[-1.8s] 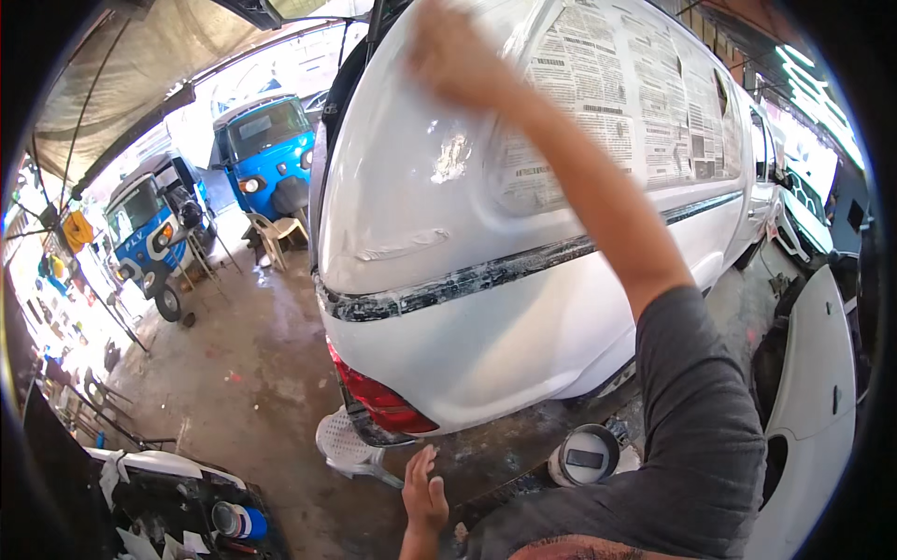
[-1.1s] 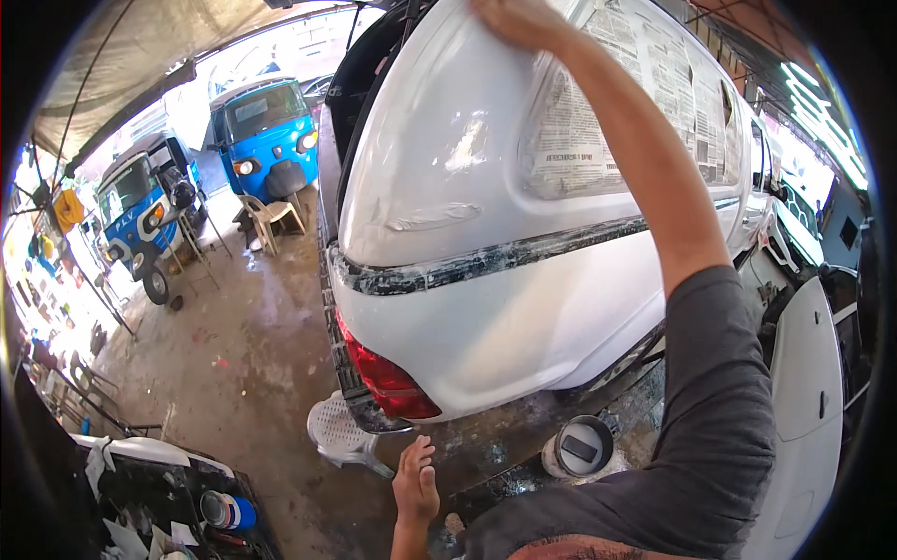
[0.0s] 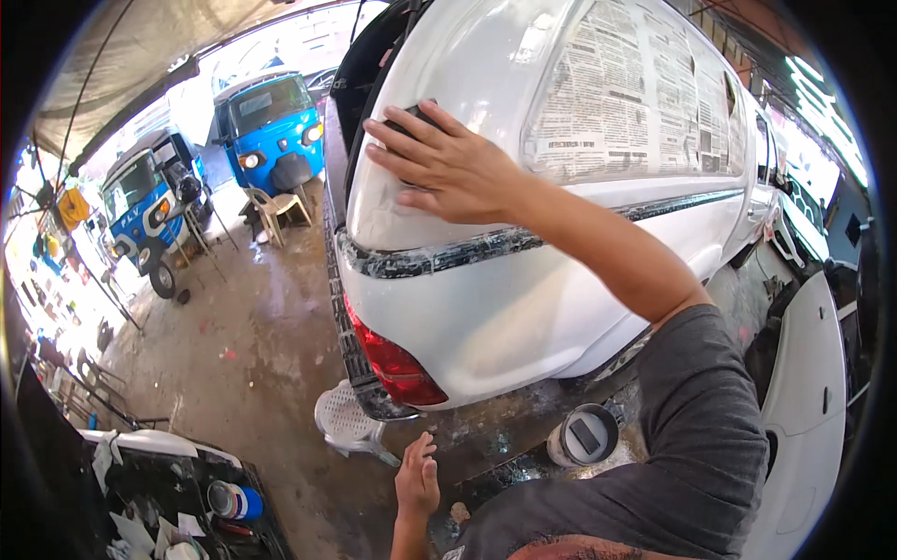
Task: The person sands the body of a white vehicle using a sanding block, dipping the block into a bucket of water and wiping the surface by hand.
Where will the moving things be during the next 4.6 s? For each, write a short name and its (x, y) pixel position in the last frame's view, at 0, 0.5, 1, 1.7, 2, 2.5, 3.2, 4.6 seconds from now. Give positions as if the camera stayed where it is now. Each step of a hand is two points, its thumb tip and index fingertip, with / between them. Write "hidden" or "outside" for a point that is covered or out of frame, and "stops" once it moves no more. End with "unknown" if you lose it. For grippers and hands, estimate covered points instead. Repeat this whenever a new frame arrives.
small dark sandpaper piece: (411, 120) hidden hidden hidden hidden hidden (614, 377) (601, 383)
left hand: (431, 460)/(425, 435) (449, 450)/(445, 427) (466, 435)/(463, 412) (479, 440)/(473, 416) (487, 442)/(482, 417) (492, 341)/(477, 295) (560, 37)/outside (470, 197)/(453, 129)
right hand: (408, 154)/(383, 108) (455, 117)/(437, 67) (492, 35)/outside (462, 59)/(479, 24) outside (515, 270)/(513, 206) (618, 389)/(614, 370) (609, 392)/(600, 375)

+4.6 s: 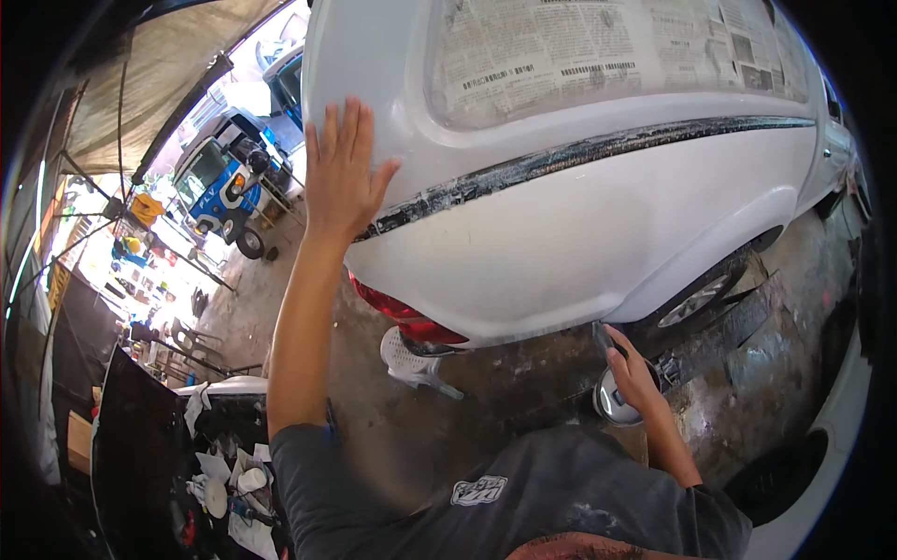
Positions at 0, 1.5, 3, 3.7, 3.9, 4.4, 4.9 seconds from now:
long dark sanding block: hidden hidden (554, 389) (613, 329) (631, 308) (377, 61) (370, 60)
left hand: (398, 161)/(362, 107) (596, 406)/(592, 402) (552, 371)/(557, 369) (501, 398)/(496, 399) (479, 410)/(477, 415) (475, 395)/(471, 390) (472, 378)/(471, 374)
right hand: (612, 352)/(610, 331) (594, 406)/(593, 409) (560, 382)/(567, 367) (646, 404)/(654, 391) (628, 323)/(636, 298) (361, 96)/(334, 79) (370, 101)/(332, 85)

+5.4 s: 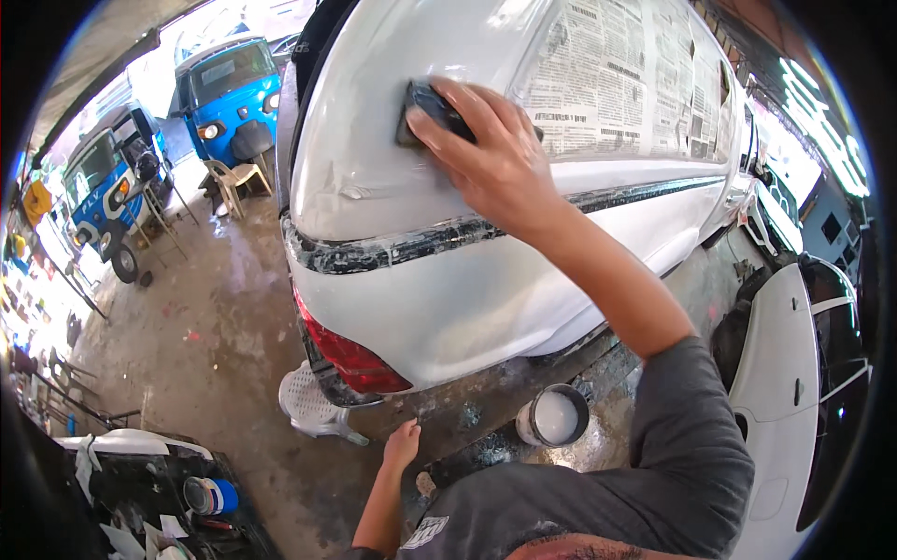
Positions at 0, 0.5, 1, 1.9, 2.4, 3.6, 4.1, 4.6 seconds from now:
long dark sanding block: (451, 118) (473, 26) (461, 63) (494, 111) (406, 91) (390, 129) (430, 32) hidden
left hand: (417, 428)/(414, 422) (404, 437)/(400, 432) (404, 442)/(399, 438) (398, 452)/(395, 450) (412, 439)/(409, 435) (391, 465)/(389, 464) (395, 467)/(393, 468) (394, 472)/(393, 474)
right hand: (441, 143)/(417, 121) (475, 51)/(447, 39) (447, 88)/(424, 73) (498, 136)/(469, 133) (407, 137)/(375, 130) (387, 152)/(347, 142) (424, 65)/(398, 43) outside

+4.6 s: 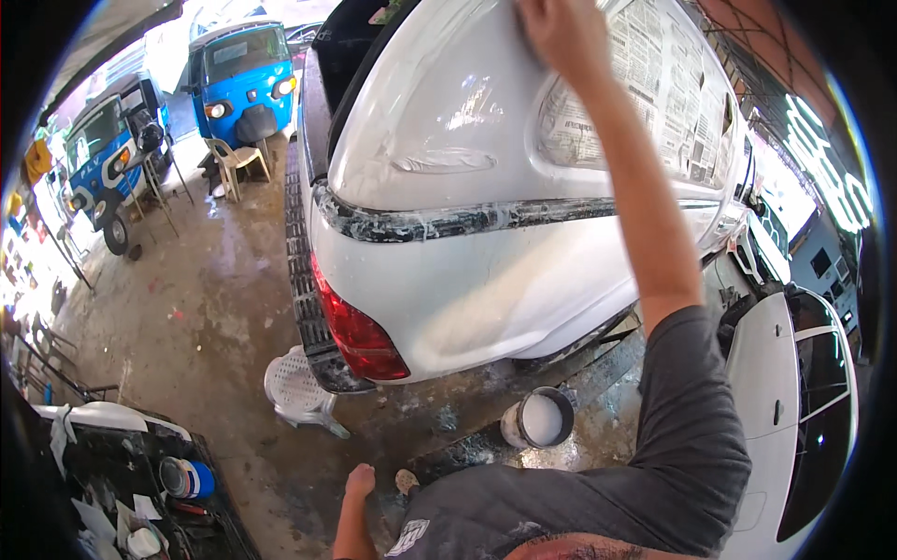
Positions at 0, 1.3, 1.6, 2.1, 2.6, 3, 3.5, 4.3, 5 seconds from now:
long dark sanding block: hidden (559, 377) (440, 129) (409, 109) (470, 110) (456, 113) (459, 105) outside (400, 99)
left hand: (372, 469)/(371, 471) (541, 369)/(534, 333) (450, 165)/(456, 120) (408, 146)/(456, 119) (460, 147)/(495, 141) (459, 134)/(499, 124) (460, 116)/(493, 96) (517, 19)/(529, 8) (403, 127)/(440, 102)
right hand: (513, 2)/outside (567, 348)/(536, 355) (540, 382)/(535, 381) (529, 412)/(528, 405) (505, 400)/(499, 390) (506, 390)/(499, 380) (524, 390)/(519, 385) (509, 364)/(502, 357) (538, 379)/(534, 374)

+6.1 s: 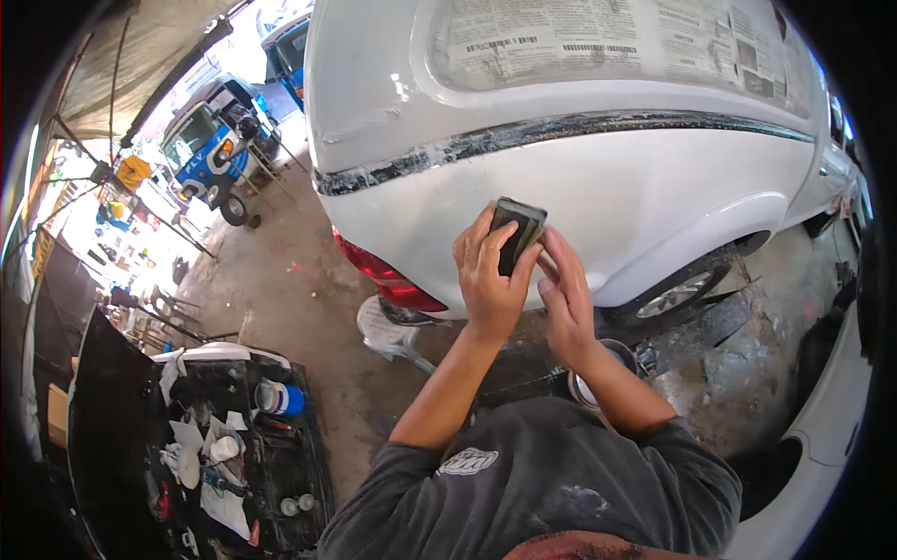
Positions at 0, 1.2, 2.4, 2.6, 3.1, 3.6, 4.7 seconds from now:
long dark sanding block: (513, 238) (452, 90) (442, 86) (412, 67) (343, 85) hidden (395, 60)
left hand: (532, 250)/(511, 222) (422, 390)/(418, 384) (416, 396)/(416, 395) (418, 394)/(418, 391) (426, 353)/(427, 350) (424, 365)/(425, 361) (427, 366)/(428, 362)
right hand: (543, 285)/(551, 237) (460, 112)/(426, 101) (456, 97)/(422, 87) (422, 87)/(382, 78) (347, 105)/(333, 98) outside (395, 82)/(379, 57)

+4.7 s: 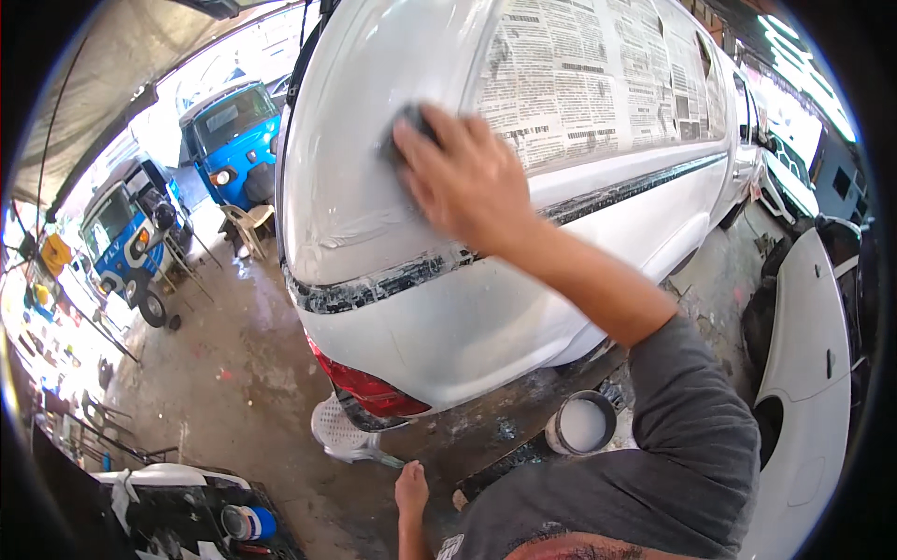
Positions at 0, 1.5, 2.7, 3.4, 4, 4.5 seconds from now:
long dark sanding block: (421, 143) (623, 445) (619, 432) (593, 418) (576, 446) hidden
left hand: (418, 467)/(416, 463) (476, 275)/(429, 238) (519, 232)/(450, 221) unknown
right hand: (414, 171)/(405, 137) (624, 449)/(623, 440) (616, 437)/(615, 429) (596, 427)/(593, 419) (572, 432)/(571, 433) (570, 434)/(571, 431)

